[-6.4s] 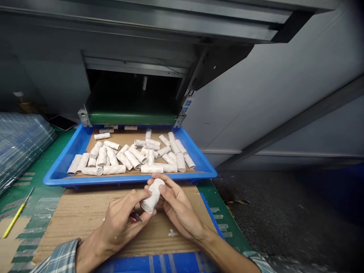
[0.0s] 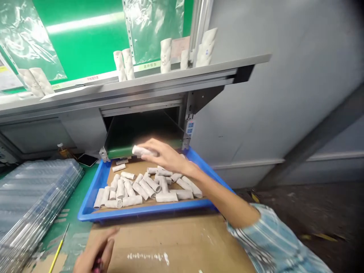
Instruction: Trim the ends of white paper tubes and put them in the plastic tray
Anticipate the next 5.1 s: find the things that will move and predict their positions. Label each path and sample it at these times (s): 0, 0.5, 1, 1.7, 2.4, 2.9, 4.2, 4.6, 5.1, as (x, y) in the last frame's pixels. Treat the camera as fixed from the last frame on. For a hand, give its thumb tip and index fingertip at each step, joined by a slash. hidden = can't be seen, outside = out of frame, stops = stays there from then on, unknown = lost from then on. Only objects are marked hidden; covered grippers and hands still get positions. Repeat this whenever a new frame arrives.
white paper tube: (144, 152) (163, 215) (163, 218) (167, 226) (169, 230) stops
pink-handled trimming knife: (98, 265) (142, 221) (141, 227) (145, 239) (147, 243) (146, 241) stops
left hand: (114, 240)/(117, 220) (160, 220)/(158, 205) (160, 224)/(160, 212) (164, 235)/(165, 222) (165, 239)/(168, 226) (164, 236)/(166, 222) stops
right hand: (143, 157)/(137, 148) (169, 226)/(165, 208) (169, 227)/(166, 208) (181, 225)/(168, 216) (185, 223)/(173, 223) (185, 227)/(173, 221) (185, 227)/(171, 220) (186, 229)/(171, 221) (186, 229)/(173, 223)

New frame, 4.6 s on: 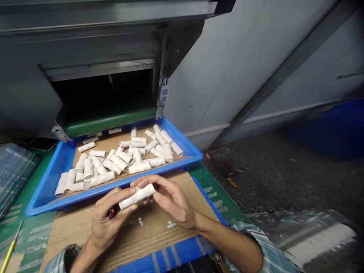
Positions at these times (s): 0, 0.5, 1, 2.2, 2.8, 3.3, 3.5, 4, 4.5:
white paper tube: (136, 197) (138, 198) (139, 199) (139, 188) (140, 189) (141, 190) (136, 191) (134, 193) (134, 195)
pink-handled trimming knife: (111, 214) (112, 216) (114, 217) (103, 205) (103, 205) (103, 205) (116, 205) (112, 209) (102, 208)
left hand: (135, 205)/(135, 192) (135, 206)/(136, 192) (137, 207)/(139, 194) (133, 196)/(128, 181) (133, 196)/(128, 181) (133, 197)/(129, 182) (129, 198)/(127, 184) (129, 199)/(128, 187) (115, 188)/(121, 186)
right hand: (153, 194)/(139, 190) (153, 194)/(140, 192) (156, 185)/(142, 195) (147, 191)/(140, 181) (145, 193)/(139, 185) (147, 195)/(139, 185) (146, 195)/(139, 186) (141, 199)/(137, 177) (142, 200)/(137, 179)

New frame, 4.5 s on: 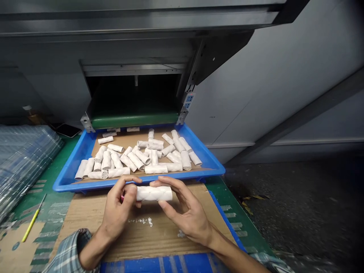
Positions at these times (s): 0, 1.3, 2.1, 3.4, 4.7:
pink-handled trimming knife: (122, 199) (129, 202) (138, 206) (125, 200) (126, 200)
left hand: (137, 183)/(139, 182) (148, 197)/(148, 184) (156, 203)/(151, 190) (155, 201)/(141, 202) (151, 200)/(144, 200)
right hand: (161, 201)/(160, 179) (162, 200)/(160, 187) (154, 205)/(151, 190) (160, 203)/(146, 186) (160, 197)/(153, 188)

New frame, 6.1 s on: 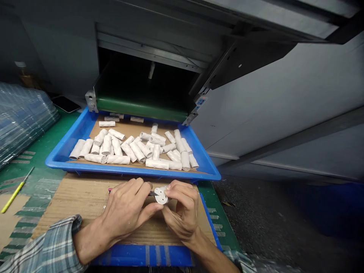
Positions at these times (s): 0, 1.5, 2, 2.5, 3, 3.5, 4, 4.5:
white paper tube: (161, 195) (163, 189) (167, 190) (167, 190) (164, 191) stops
pink-handled trimming knife: (132, 192) (138, 189) (143, 195) (143, 192) (136, 190) stops
left hand: (161, 202)/(150, 193) (148, 190)/(157, 175) (153, 200)/(160, 189) (151, 197)/(160, 187) (151, 194)/(162, 180) (151, 194)/(163, 182) (150, 193)/(161, 181) (148, 191)/(160, 180)
right hand: (165, 194)/(165, 191) (162, 193)/(166, 183) (163, 196)/(163, 178) (164, 194)/(165, 181) (165, 191)/(166, 185) stops

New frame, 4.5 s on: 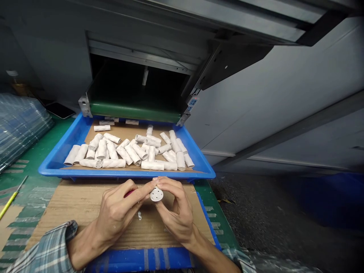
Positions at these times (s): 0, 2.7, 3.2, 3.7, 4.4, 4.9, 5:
white paper tube: (145, 76) (145, 76) (145, 76) (128, 98) (164, 182) (158, 185) (158, 185)
pink-handled trimming knife: (129, 193) hidden (113, 198) (119, 194) (133, 186) (131, 189) (131, 190)
left hand: (142, 194)/(154, 182) (150, 208)/(138, 208) (141, 195)/(139, 200) unknown
right hand: (157, 193)/(157, 185) outside/(280, 254) (144, 84)/(149, 79) (128, 105)/(124, 94) (166, 187)/(161, 172) (162, 191)/(157, 176) (166, 192)/(158, 173)

